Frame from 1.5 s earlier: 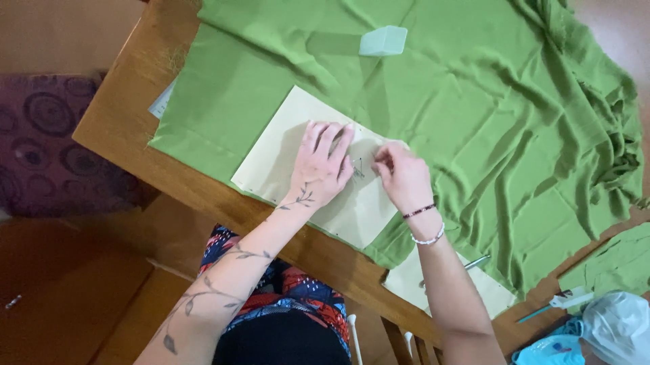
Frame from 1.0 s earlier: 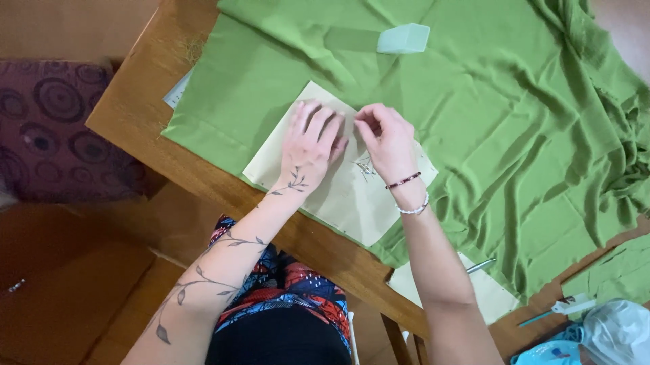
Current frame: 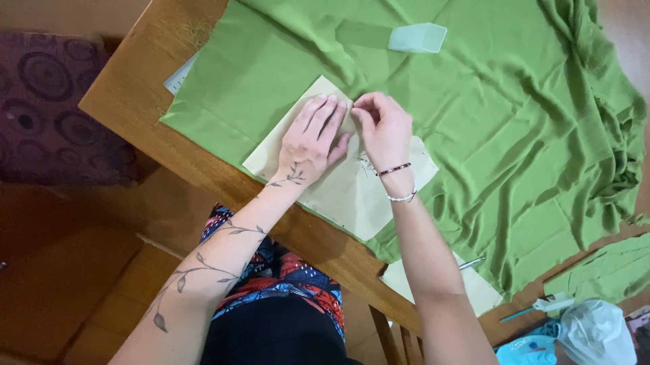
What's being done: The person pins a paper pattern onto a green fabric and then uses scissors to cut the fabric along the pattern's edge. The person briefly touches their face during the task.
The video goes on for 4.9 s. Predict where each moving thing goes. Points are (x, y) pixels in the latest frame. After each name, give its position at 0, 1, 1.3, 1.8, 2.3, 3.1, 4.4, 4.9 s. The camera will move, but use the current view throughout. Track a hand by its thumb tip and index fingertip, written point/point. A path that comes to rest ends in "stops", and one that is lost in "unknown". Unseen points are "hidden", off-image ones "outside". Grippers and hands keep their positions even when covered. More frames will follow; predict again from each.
sewing pin: hidden (370, 169) (350, 100) (323, 75) (323, 76) (324, 76) (321, 80) (319, 80)
left hand: (349, 132)/(344, 105) (336, 125)/(342, 104) (336, 127)/(343, 103) (332, 129)/(338, 101) (331, 130)/(330, 113) (328, 130)/(329, 108) stops
right hand: (352, 109)/(354, 107) (373, 172)/(376, 169) (356, 99)/(356, 97) (338, 66)/(340, 77) (335, 66)/(335, 73) (335, 67)/(337, 72) (327, 73)/(327, 72) (372, 157)/(378, 154)

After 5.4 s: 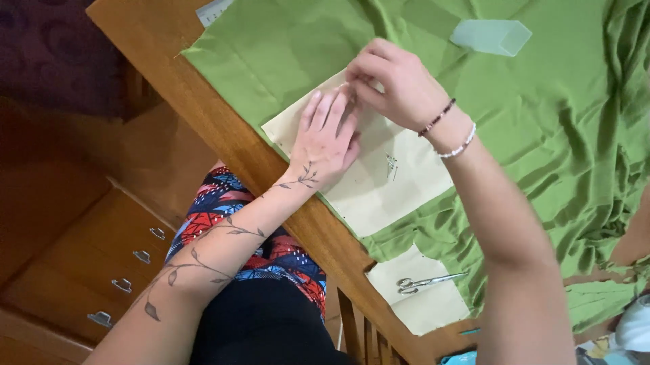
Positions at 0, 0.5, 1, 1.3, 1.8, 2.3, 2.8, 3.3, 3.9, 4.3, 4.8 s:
sewing pin: (347, 82) (330, 80) (332, 80) (331, 83) (330, 83) (342, 75) (338, 79) hidden hidden hidden hidden
left hand: (355, 132)/(359, 102) (347, 145)/(342, 112) (343, 149)/(339, 110) (342, 147)/(337, 113) (339, 149)/(337, 113) (338, 147)/(336, 104) (342, 147)/(338, 103) (339, 147)/(335, 105) (342, 150)/(339, 104) (339, 147)/(341, 105) (339, 153)/(339, 112)
right hand: (354, 81)/(354, 81) (346, 78)/(345, 80) (346, 77)/(344, 81) (342, 74)/(341, 80) (342, 76)/(339, 81) (352, 71)/(350, 72) (352, 73)/(352, 76) (491, 36)/(486, 39) (480, 97)/(480, 97) (384, 167)/(394, 156) (397, 163)/(395, 156)

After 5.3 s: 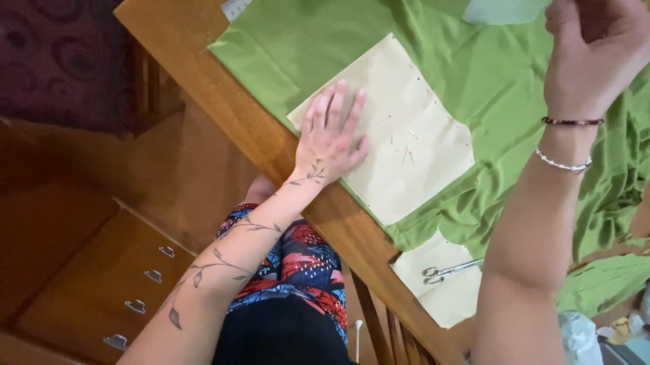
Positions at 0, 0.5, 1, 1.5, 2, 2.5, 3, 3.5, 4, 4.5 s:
sewing pin: hidden hidden hidden (387, 143) (352, 67) (353, 66) (353, 66) (352, 71) (354, 74) (343, 76)
left hand: (363, 134)/(362, 92) (362, 134)/(361, 90) (360, 134)/(360, 91) (362, 136)/(362, 94) (361, 135)/(360, 91) (362, 135)/(358, 92) (361, 133)/(356, 93) (368, 133)/(357, 95) (370, 135)/(358, 96) (341, 162)/(331, 123)
right hand: outside (544, 9)/(551, 2) (560, 22)/(566, 17) (391, 145)/(393, 145) (359, 67)/(358, 68) (368, 63)/(365, 66) (366, 63)/(364, 67) (369, 60)/(361, 66) (362, 72)/(363, 49) (387, 123)/(393, 118)

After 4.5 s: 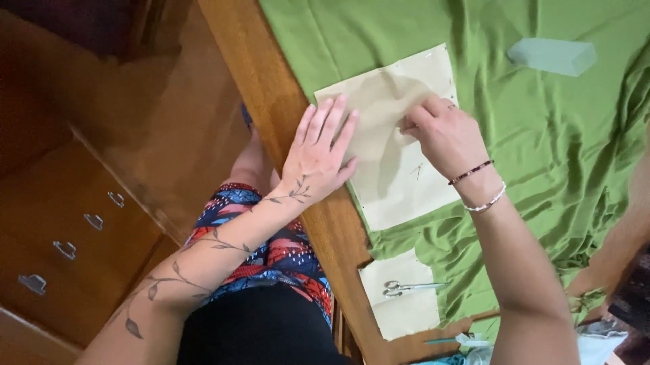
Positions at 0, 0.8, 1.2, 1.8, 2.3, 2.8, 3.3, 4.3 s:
silver scissors: (411, 287) (411, 287) (411, 287) (411, 287) (411, 287) (411, 287) (411, 287) (367, 299)
sewing pin: (402, 128) (349, 81) (345, 82) (346, 86) (343, 85) hidden hidden hidden
left hand: (351, 156)/(357, 113) (344, 153)/(345, 115) (345, 148)/(342, 114) (342, 147)/(343, 114) (351, 148)/(344, 110) (352, 159)/(358, 122) (359, 155)/(384, 109) (300, 71)/(327, 39)
right hand: (406, 130)/(414, 127) (362, 81)/(358, 83) (355, 81)/(354, 84) (361, 79)/(354, 84) (356, 85)/(354, 82) (463, 150)/(456, 159) (390, 274)/(390, 274) (354, 279)/(352, 297)

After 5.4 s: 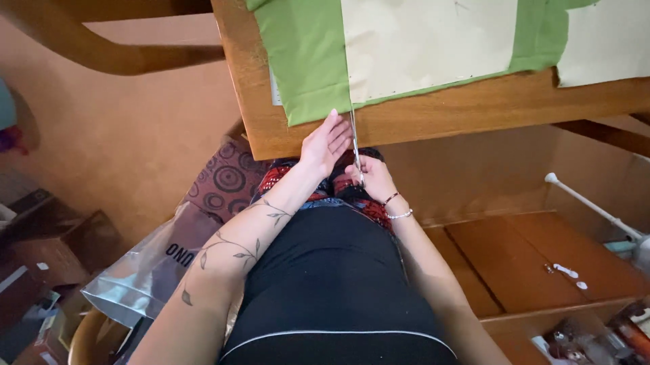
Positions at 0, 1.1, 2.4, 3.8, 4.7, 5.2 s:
silver scissors: (356, 147) (353, 142) (351, 116) (347, 95) (349, 79) (341, 59)
left hand: (335, 110)/(342, 118) (333, 113)/(335, 116) (314, 109)/(302, 72) (309, 113)/(300, 75) stops
right hand: (343, 167)/(352, 177) (337, 160)/(349, 174) (338, 136)/(347, 152) (326, 111)/(343, 136) (340, 100)/(343, 116) (324, 74)/(338, 101)

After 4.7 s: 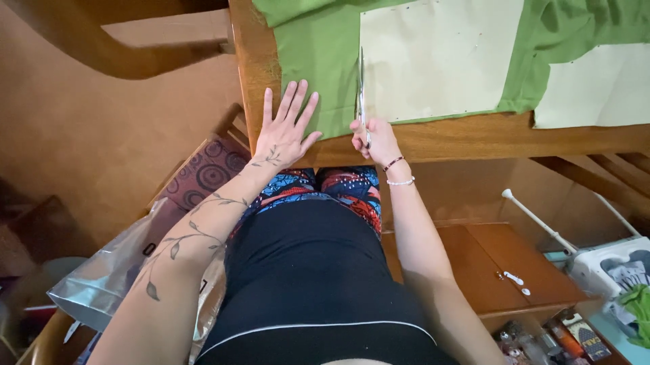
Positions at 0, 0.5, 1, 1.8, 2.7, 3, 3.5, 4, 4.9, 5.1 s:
green fabric: (325, 46) (325, 46) (325, 46) (325, 46) (309, 29) (310, 21) (311, 20) (310, 16) (398, 15) (398, 15)
silver scissors: (363, 101) (361, 84) (364, 72) (372, 142) (367, 88) (367, 64) (366, 65) (365, 66) (477, 154) (478, 145)
left hand: (323, 132)/(318, 94) (323, 132)/(318, 94) (323, 131)/(318, 94) (328, 135)/(334, 101) (264, 51)/(270, 52) (261, 53)/(267, 57) (262, 49)/(269, 49) (258, 48)/(265, 45) (411, 117)/(415, 103) (466, 158)/(471, 156)
right hand: (352, 121)/(352, 135) (342, 97)/(352, 123) (348, 78)/(354, 106) (364, 165)/(362, 174) (361, 96)/(363, 125) (355, 78)/(365, 109) (350, 79)/(366, 106) (346, 82)/(364, 111) (472, 169)/(466, 174) (464, 162)/(471, 179)

